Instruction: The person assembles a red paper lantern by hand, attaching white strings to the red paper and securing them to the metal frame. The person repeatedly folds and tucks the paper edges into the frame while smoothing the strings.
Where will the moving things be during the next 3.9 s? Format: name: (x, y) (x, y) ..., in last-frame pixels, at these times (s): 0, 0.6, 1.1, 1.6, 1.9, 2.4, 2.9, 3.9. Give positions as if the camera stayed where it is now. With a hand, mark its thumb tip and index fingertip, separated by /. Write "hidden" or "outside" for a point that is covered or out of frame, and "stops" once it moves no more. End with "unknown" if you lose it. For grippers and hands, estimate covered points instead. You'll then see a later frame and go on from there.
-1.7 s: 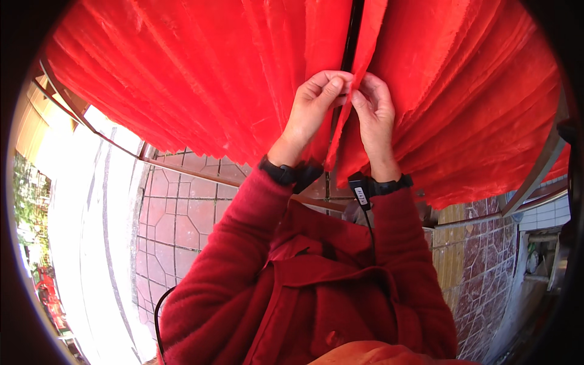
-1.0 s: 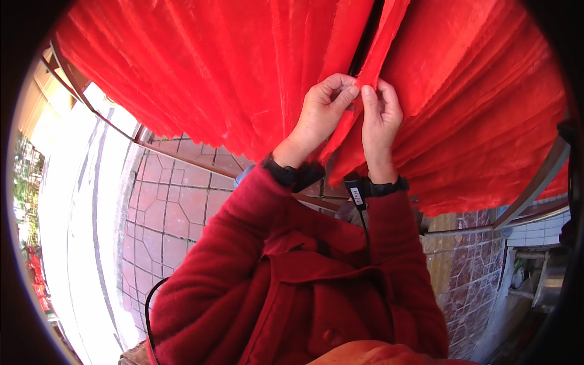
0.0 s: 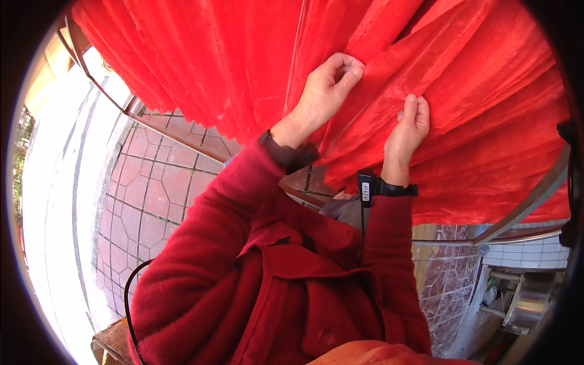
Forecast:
red pleated lantern paper with white strings: (383, 78) (376, 103) (353, 114) (346, 114) (345, 120) (345, 128) (338, 129) (339, 132)
left hand: (361, 72)/(360, 68) (356, 135)/(351, 104) (327, 120)/(326, 114) (329, 134)/(327, 126) (324, 140)/(321, 137) (325, 146)/(323, 143) (314, 142)/(315, 138) (318, 148)/(317, 143)
right hand: (412, 95)/(406, 92) (370, 112)/(369, 107) (376, 112)/(372, 118) (355, 123)/(356, 126) (347, 133)/(348, 133) (320, 155)/(329, 149) (337, 150)/(340, 152) (328, 151)/(332, 161)

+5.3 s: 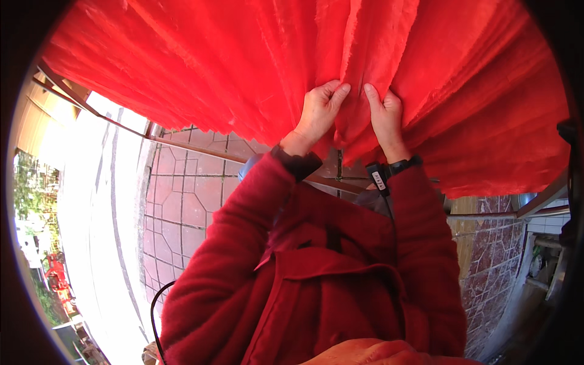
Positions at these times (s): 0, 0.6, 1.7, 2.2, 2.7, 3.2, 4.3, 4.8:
red pleated lantern paper with white strings: (363, 59) (382, 28) (376, 16) outside outside (380, 12) outside outside
left hand: (345, 87)/(348, 86) (377, 55)/(377, 49) outside/(356, 1) (388, 12)/outside outside outside outside outside
right hand: (367, 86)/(365, 82) (401, 60)/(395, 51) (427, 18)/(399, 7) (416, 15)/(404, 5) (393, 6)/outside (423, 8)/(411, 5) outside outside

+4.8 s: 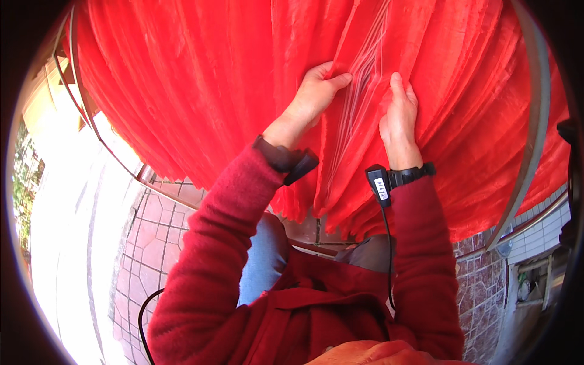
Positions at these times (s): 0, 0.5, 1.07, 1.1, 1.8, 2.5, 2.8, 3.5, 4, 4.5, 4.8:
red pleated lantern paper with white strings: (363, 91) (365, 98) (357, 90) (356, 90) (359, 91) (353, 97) (354, 101) (359, 88) (363, 73) (362, 69) (364, 66)
left hand: (351, 74)/(354, 68) (371, 73)/(369, 60) (353, 46)/(359, 50) (352, 46)/(358, 50) (372, 47)/(361, 34) (360, 45)/(351, 31) (367, 51)/(359, 38) (357, 43)/(351, 32) (375, 19)/(367, 6) (363, 6)/(355, 2) (349, 2)/outside
right hand: (396, 73)/(391, 66) (393, 65)/(388, 60) (391, 59)/(389, 51) (391, 59)/(389, 52) (387, 59)/(381, 54) (387, 59)/(382, 54) (385, 44)/(381, 33) (391, 38)/(395, 29) (387, 20)/(391, 10) (395, 14)/(400, 7) (404, 15)/(406, 8)

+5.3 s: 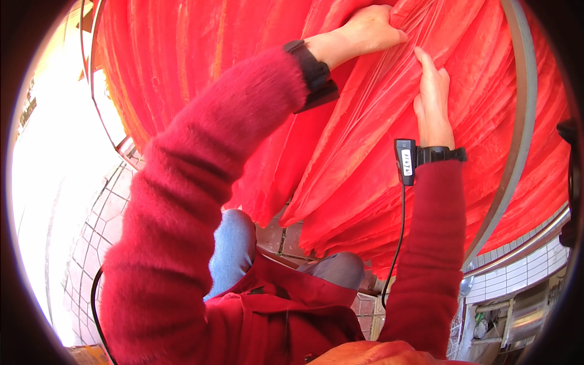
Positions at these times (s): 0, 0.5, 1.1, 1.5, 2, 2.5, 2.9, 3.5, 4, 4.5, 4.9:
red pleated lantern paper with white strings: (374, 91) (375, 89) (384, 82) (391, 85) (385, 84) (383, 87) (378, 84) (376, 80) (373, 76) (374, 87) (365, 95)
left hand: (405, 34)/(402, 21) (389, 15)/(394, 11) (413, 31)/(395, 13) (423, 40)/(406, 17) (389, 16)/outside (406, 41)/(422, 37) (393, 24)/(403, 11) (393, 12)/outside (386, 5)/outside (364, 40)/(385, 29) (359, 42)/(382, 30)
right hand: (418, 46)/(419, 41) (430, 39)/(431, 36) (435, 43)/(435, 40) (436, 43)/(436, 37) (447, 50)/(449, 47) (440, 46)/(441, 38) (440, 46)/(441, 39) (439, 47)/(440, 42) (440, 47)/(440, 43) (431, 57)/(422, 52) (432, 68)/(423, 65)

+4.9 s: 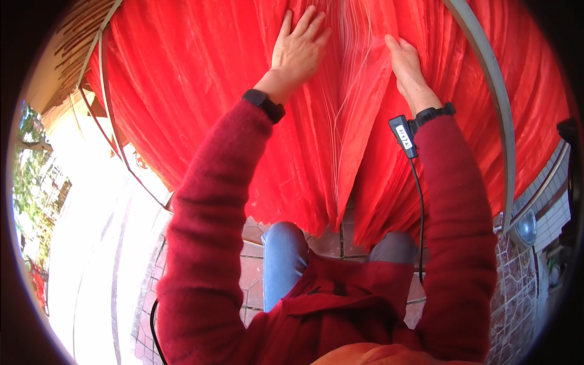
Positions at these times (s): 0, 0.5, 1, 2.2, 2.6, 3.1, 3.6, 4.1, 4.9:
red pleated lantern paper with white strings: (347, 87) (344, 90) (343, 89) (345, 92) (342, 88) (346, 102) (345, 109) (347, 113) (340, 128)
left hand: (319, 47)/(331, 28) (329, 55)/(348, 38) (330, 55)/(343, 34) (328, 59)/(339, 37) (333, 62)/(334, 36) (327, 69)/(339, 47) (339, 87)/(345, 63) (335, 88)/(335, 62) (333, 115)/(343, 97)
right hand: (388, 36)/(382, 37) (378, 44)/(379, 32) (346, 43)/(343, 27) (376, 57)/(360, 39) (368, 70)/(361, 40) (369, 72)/(361, 42) (363, 87)/(354, 57) (368, 87)/(363, 58) (355, 111)/(350, 89)

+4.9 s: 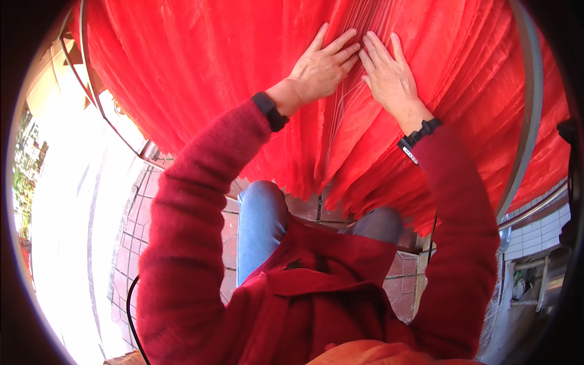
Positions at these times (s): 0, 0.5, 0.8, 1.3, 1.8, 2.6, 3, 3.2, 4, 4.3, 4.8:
red pleated lantern paper with white strings: (345, 87) (349, 87) (349, 85) (344, 102) (343, 100) (336, 111) (341, 99) (342, 98) (346, 84) (350, 93) (346, 80)
left hand: (340, 71)/(355, 54) (335, 67)/(350, 47) (334, 68)/(349, 50) (340, 80)/(358, 65) (328, 84)/(344, 67) (324, 101)/(341, 88) (318, 98)/(335, 85) (319, 98)/(334, 84) (337, 59)/(330, 53) (347, 60)/(336, 52) (343, 83)/(340, 56)
right hand: (366, 72)/(365, 48) (377, 76)/(377, 47) (381, 78)/(378, 50) (374, 89)/(365, 67) (375, 101)/(371, 75) (353, 101)/(352, 75) unknown

